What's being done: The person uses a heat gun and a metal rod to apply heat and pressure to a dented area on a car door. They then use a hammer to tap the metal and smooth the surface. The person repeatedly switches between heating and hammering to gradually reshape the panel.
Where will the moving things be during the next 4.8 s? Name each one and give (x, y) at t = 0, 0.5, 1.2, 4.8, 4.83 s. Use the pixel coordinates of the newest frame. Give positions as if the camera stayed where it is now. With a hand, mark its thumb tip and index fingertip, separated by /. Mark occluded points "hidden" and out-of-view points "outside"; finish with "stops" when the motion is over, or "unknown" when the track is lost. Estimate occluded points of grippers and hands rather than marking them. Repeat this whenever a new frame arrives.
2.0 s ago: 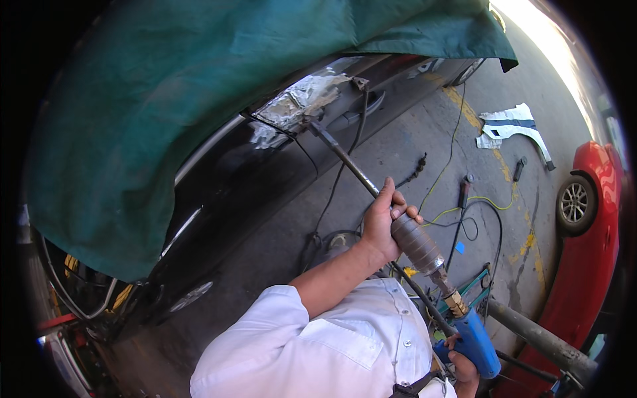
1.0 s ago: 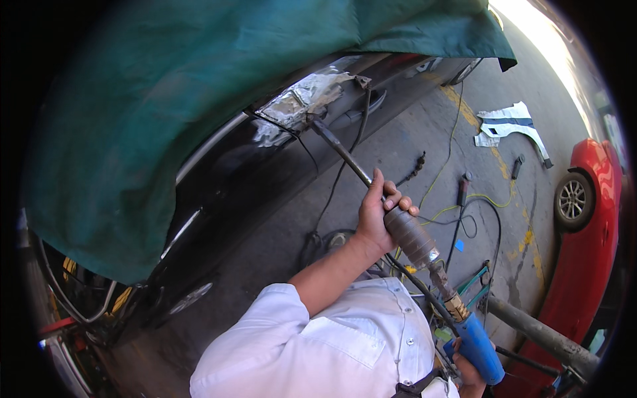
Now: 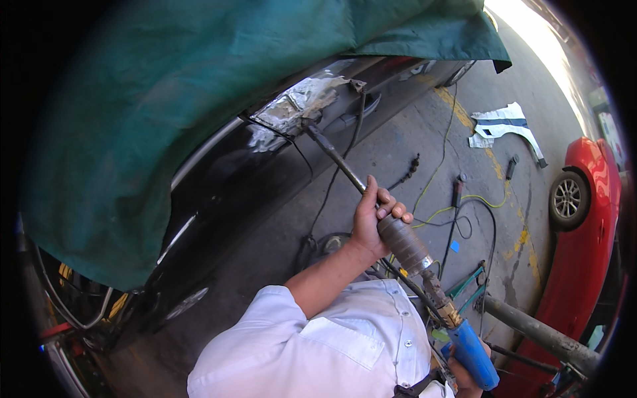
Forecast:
metal slide hammer rod with cylindrical weight: (379, 209) (377, 205) (378, 200) (375, 262) (369, 265)
blue welding gun with brass tip: (470, 351) (474, 350) (471, 345) (415, 246) (415, 246)
left hand: (364, 175)/(380, 200) (364, 170)/(379, 193) (367, 163)/(382, 182) (381, 262)/(377, 272) (376, 266)/(373, 275)
right hand: (450, 360)/(456, 351) (453, 358)/(458, 348) (448, 363)/(453, 340) (447, 261)/(447, 265) (451, 252)/(451, 255)

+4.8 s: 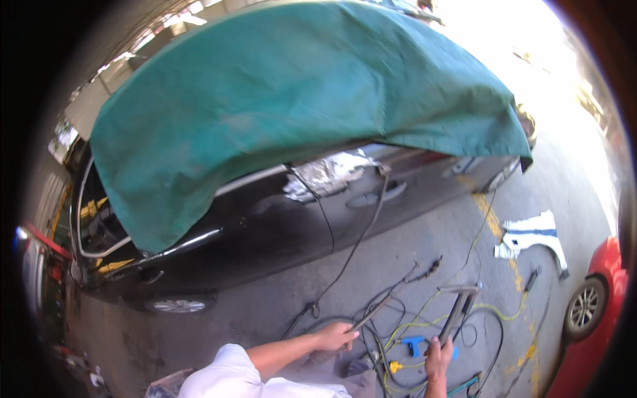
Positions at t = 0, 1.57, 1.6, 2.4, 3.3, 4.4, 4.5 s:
metal slide hammer rod with cylindrical weight: (352, 328) (284, 319) (282, 316) (301, 315) (240, 276) (287, 277) (297, 281)
blue welding gun with brass tip: (413, 343) (413, 343) (413, 343) (405, 341) (492, 329) (460, 361) (457, 369)
left hand: (359, 331)/(353, 339) (281, 326)/(273, 328) (282, 324)/(274, 326) (304, 321)/(295, 318) (214, 256)/(239, 273) (258, 242)/(278, 271) (267, 242)/(287, 272)
right hand: (434, 336)/(434, 340) (380, 373)/(375, 374) (379, 375)/(374, 376) (400, 355)/(403, 353) (474, 344)/(481, 325) (427, 378)/(436, 366) (427, 382)/(435, 369)

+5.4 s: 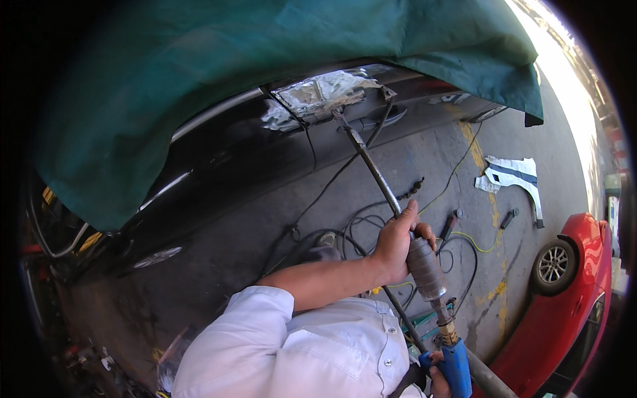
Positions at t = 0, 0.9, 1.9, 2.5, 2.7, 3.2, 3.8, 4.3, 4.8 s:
metal slide hammer rod with cylindrical weight: (402, 219) (391, 219) (389, 223) (385, 225) (381, 222) (386, 214) (400, 206) (401, 212) (396, 214)
blue welding gun with brass tip: (454, 366) (451, 365) (452, 377) (481, 327) (440, 285) (421, 243) stops
left hand: (412, 200)/(413, 226) (399, 197)/(400, 224) (403, 202)/(407, 218) (390, 207)/(397, 221) (389, 207)/(395, 219) (395, 209)/(397, 210) (413, 207)/(418, 208) (413, 213)/(419, 214) (409, 215)/(413, 213)
right hand: (431, 370)/(443, 355) (427, 366)/(441, 352) (431, 378)/(441, 363) (472, 328)/(468, 324) (436, 284)/(432, 288) (421, 239)/(422, 234) unknown

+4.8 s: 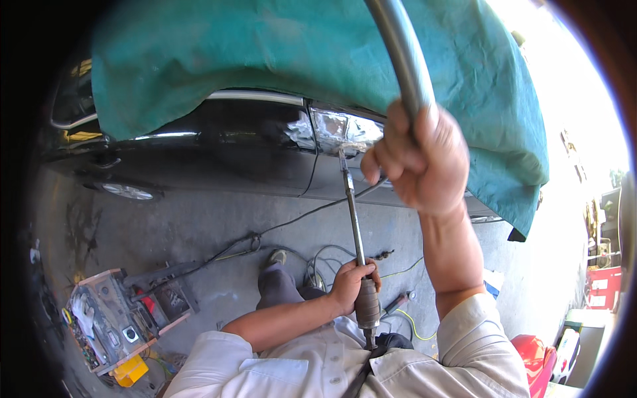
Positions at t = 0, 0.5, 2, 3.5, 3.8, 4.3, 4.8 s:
metal slide hammer rod with cylindrical weight: (360, 261) (353, 257) (335, 284) (317, 313) (304, 321) (286, 325) (273, 319)
steel body hammer: (406, 65) (379, 168) (396, 195) (327, 311) (314, 322) (296, 329) (296, 321)
left hand: (372, 266)/(375, 266) (368, 271)/(372, 274) (352, 302)/(357, 309) (347, 166)/(369, 140) (299, 154)/(328, 132) (328, 153)/(359, 132) (287, 155)/(312, 125)
right hand: (425, 111)/(399, 132) (375, 181)/(379, 188) (397, 212)/(388, 217) (323, 311)/(316, 311) (313, 319)/(305, 317) (298, 326)/(289, 321) (285, 318)/(276, 313)

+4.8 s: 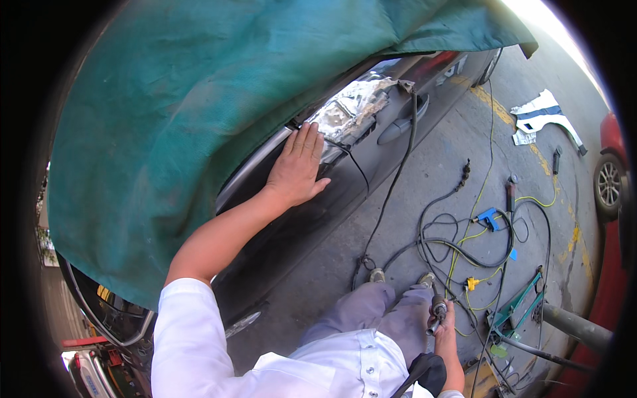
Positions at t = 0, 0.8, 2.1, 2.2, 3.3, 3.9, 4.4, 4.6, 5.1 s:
metal slide hammer rod with cylindrical weight: (439, 308) (440, 294) (421, 251) (419, 251) (402, 263) stops
steel body hammer: (458, 292) (449, 281) (413, 261) (412, 264) (425, 153) (430, 155) (434, 158) (431, 162) (392, 196)
black car door with sanded patch: (406, 121) (406, 121) (406, 121) (406, 121) (406, 121) (412, 129) (413, 126) (410, 128) (388, 121)
left hand: (326, 180)/(316, 137) (322, 195)/(315, 154) (316, 187)/(316, 156) (315, 187)/(315, 156) (325, 193)/(324, 166) (315, 182)/(311, 157) (301, 128)/(310, 136) (302, 128)/(305, 145) (306, 129)/(308, 145)
right hand: (447, 298)/(437, 301) (445, 283)/(439, 287) (412, 252)/(416, 254) (411, 256)/(417, 256) (427, 152)/(420, 144) (436, 153)/(432, 150) (440, 156)/(438, 154) (438, 162)/(438, 158) (382, 204)/(381, 198)

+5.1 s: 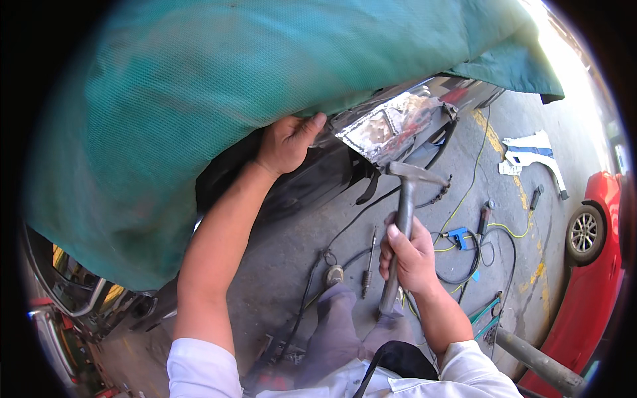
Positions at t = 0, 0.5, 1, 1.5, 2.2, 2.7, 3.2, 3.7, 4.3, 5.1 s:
steel body hammer: (403, 219) (390, 190) (372, 181) (404, 177) (399, 176) (392, 197) (375, 193) (405, 205) (413, 225) (408, 212)
left hand: (323, 117)/(317, 136) (328, 115)/(323, 137) (328, 115)/(322, 139) (326, 113)/(327, 132) (329, 118)/(326, 140) (324, 117)/(319, 145) (322, 117)/(320, 144) (322, 118)/(320, 144) (320, 122)/(321, 140) (326, 127)/(323, 149)
right hand: (392, 227)/(388, 217) (380, 207)/(387, 183) (365, 193)/(371, 177) (377, 190)/(383, 173) (381, 190)/(388, 195) (369, 203)/(370, 188) (365, 202)/(368, 198) (388, 217)/(379, 202) (396, 224)/(392, 223) (383, 211)/(388, 207)

